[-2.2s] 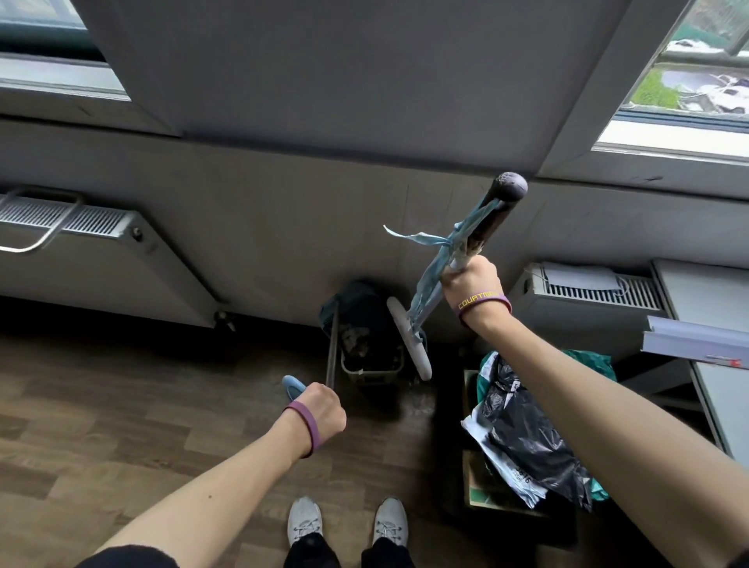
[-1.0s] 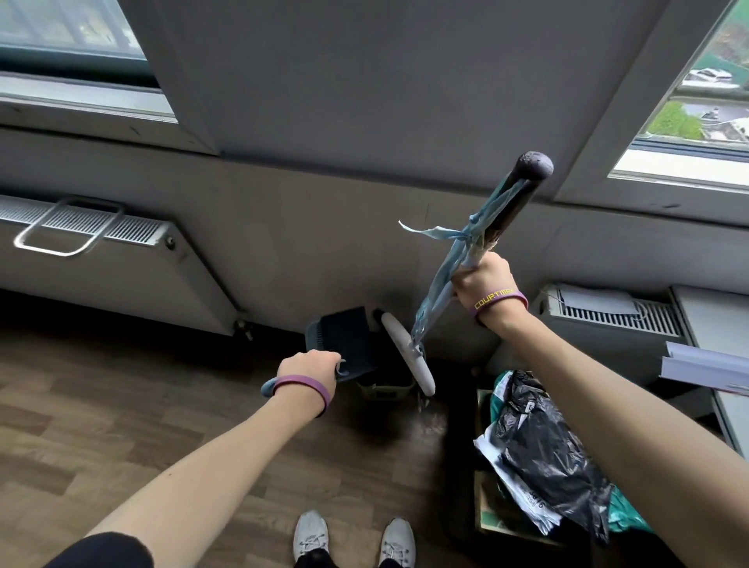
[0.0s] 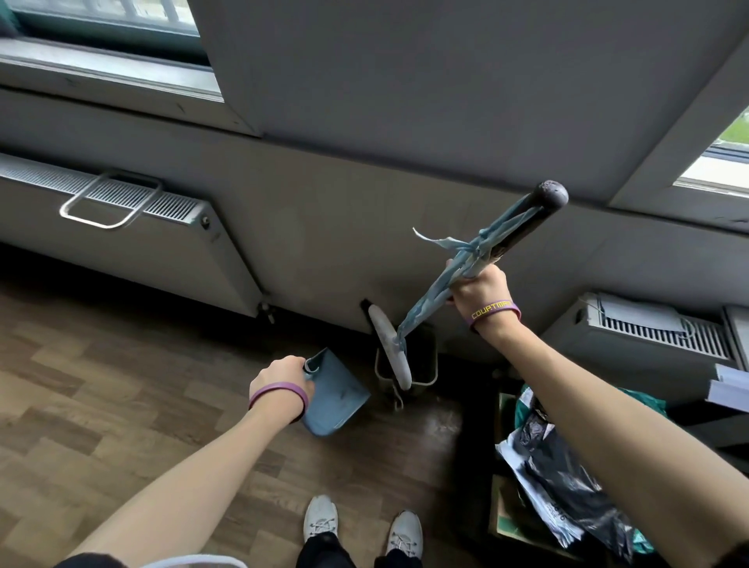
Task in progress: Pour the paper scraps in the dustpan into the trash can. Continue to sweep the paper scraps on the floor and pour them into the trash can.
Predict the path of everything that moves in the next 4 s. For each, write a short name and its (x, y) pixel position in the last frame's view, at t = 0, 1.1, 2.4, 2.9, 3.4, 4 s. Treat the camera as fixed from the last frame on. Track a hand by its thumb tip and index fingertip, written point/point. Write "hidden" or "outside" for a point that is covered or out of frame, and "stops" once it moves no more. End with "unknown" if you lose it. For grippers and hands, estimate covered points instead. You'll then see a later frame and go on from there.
broom with blue ribbon: (433, 295) outside hidden hidden outside outside
blue long-handled dustpan: (331, 392) outside outside outside outside outside
left hand: (304, 371)/(308, 376) (370, 545)/(372, 519) outside outside outside outside
right hand: (453, 274)/(450, 287) (505, 562)/outside unknown

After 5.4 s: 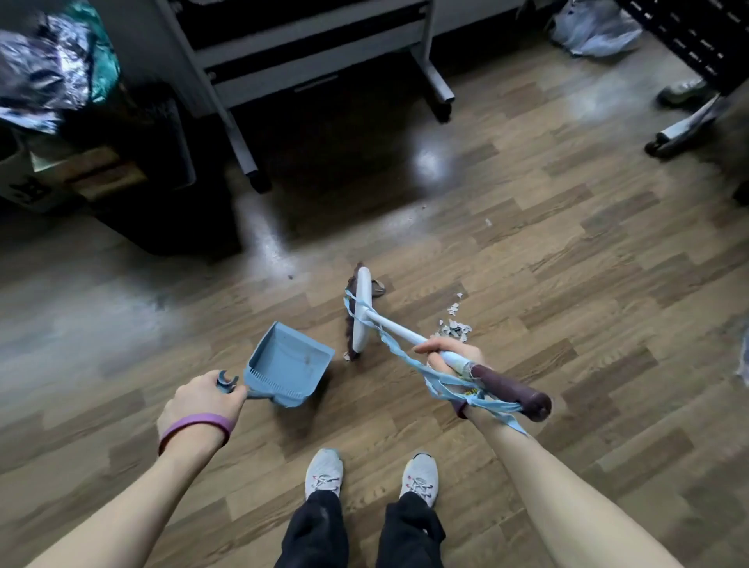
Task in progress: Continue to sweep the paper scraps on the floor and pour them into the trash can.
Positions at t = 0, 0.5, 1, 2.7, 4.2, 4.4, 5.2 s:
broom with blue ribbon: (412, 338) (387, 363) (536, 385) (619, 364) hidden (485, 295) (464, 256)
blue long-handled dustpan: (288, 365) (280, 368) (428, 356) (450, 305) (430, 271) (422, 265) (406, 250)
pile of white paper scraps: (454, 328) (454, 328) (521, 324) (547, 346) (428, 250) (419, 245) (399, 231)
left hand: (237, 382)/(232, 391) (246, 383)/(246, 383) (384, 361)/(379, 366) (427, 288)/(420, 288) (406, 248)/(393, 249) (397, 246)/(388, 248) (378, 236)/(369, 238)
right hand: (433, 353)/(417, 349) (408, 393)/(393, 393) (562, 423)/(549, 422) (610, 391)/(603, 380) unknown

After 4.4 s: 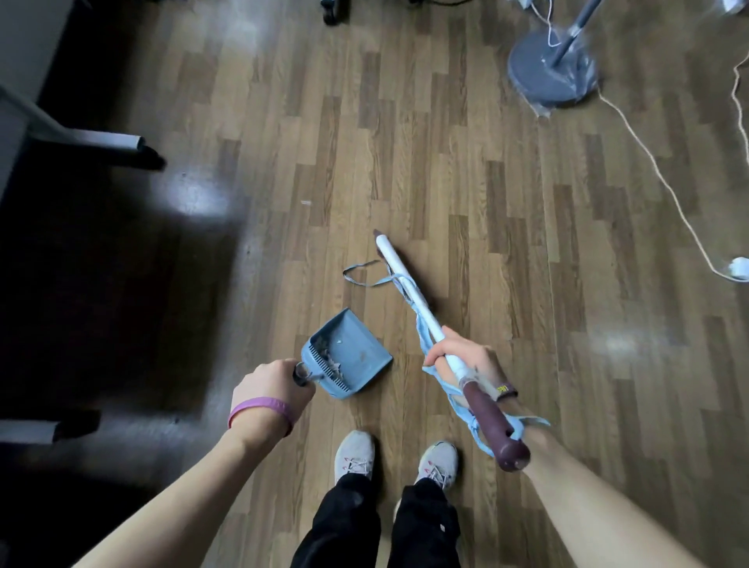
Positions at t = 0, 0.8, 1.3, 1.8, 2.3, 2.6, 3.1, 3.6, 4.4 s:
broom with blue ribbon: (426, 316) (385, 330) (296, 331) (245, 405) (123, 364) hidden hidden hidden hidden
blue long-handled dustpan: (345, 354) (320, 371) (239, 393) (216, 438) (187, 532) outside outside hidden hidden
pile of white paper scraps: (329, 361) (301, 387) (203, 416) (170, 472) outside outside hidden hidden hidden
left hand: (305, 373)/(299, 383) (282, 398)/(276, 410) (198, 445)/(196, 456) (187, 472)/(194, 464) outside outside unknown
right hand: (440, 363)/(429, 366) (406, 373)/(396, 389) (312, 367)/(291, 380) (302, 422)/(263, 456) (192, 309)/(136, 366) unknown

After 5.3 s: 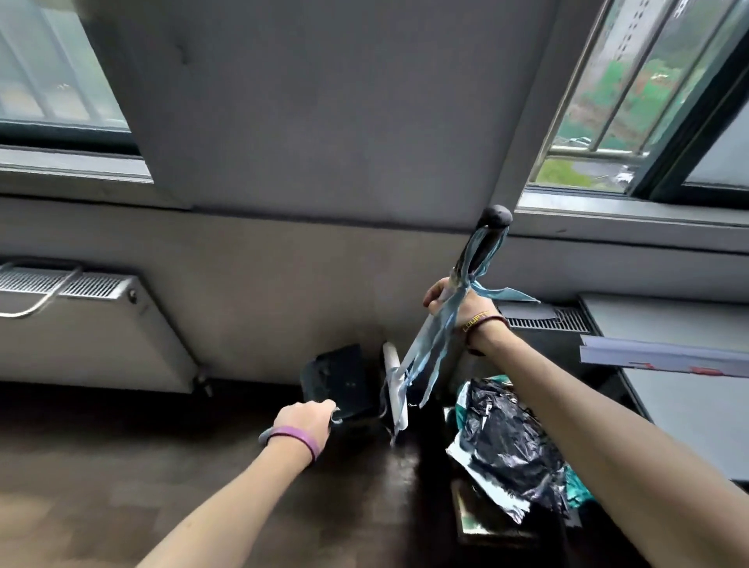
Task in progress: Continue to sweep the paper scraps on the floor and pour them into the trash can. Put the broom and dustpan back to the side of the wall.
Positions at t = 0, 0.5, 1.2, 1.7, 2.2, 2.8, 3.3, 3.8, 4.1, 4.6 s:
broom with blue ribbon: (431, 328) (431, 311) (440, 313) (440, 318) (396, 303) (301, 233) (202, 163) (109, 212) (102, 190) (142, 165)
blue long-handled dustpan: (337, 382) (341, 371) (351, 357) (354, 359) (337, 368) (287, 362) (228, 321) (173, 294) (167, 277) (189, 207)
pile of white paper scraps: (368, 464) (352, 384) hidden hidden hidden hidden hidden hidden hidden hidden
left hand: (325, 416)/(326, 412) (340, 425)/(344, 420) (340, 450)/(340, 442) (334, 451)/(332, 445) (319, 355)/(316, 348) (274, 211)/(271, 203) (187, 171)/(177, 165) (88, 107)/(77, 105) (74, 97)/(98, 85) (144, 139)/(59, 80)
right hand: (433, 308)/(427, 308) (430, 294)/(429, 294) (444, 289)/(439, 292) (444, 296)/(442, 302) (392, 276)/(397, 269) (280, 164)/(283, 169) (148, 98)/(149, 104) (96, 184)/(77, 183) (112, 142)/(95, 143) (137, 130)/(133, 126)

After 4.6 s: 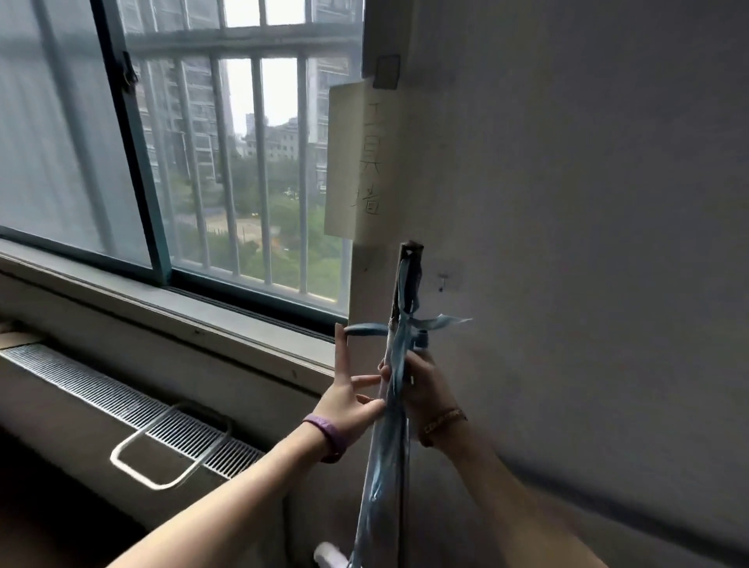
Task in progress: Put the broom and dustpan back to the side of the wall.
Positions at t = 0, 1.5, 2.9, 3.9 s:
broom with blue ribbon: (384, 427) (325, 314) (339, 363) (336, 376)
blue long-handled dustpan: (405, 468) (435, 387) (408, 390) (408, 390)
left hand: (395, 394)/(335, 323) (332, 304)/(325, 289) (335, 361)/(346, 336) (337, 391)/(355, 376)
right hand: (386, 374)/(382, 369) (455, 307)/(430, 304) (372, 291)/(374, 286) (367, 295)/(371, 292)

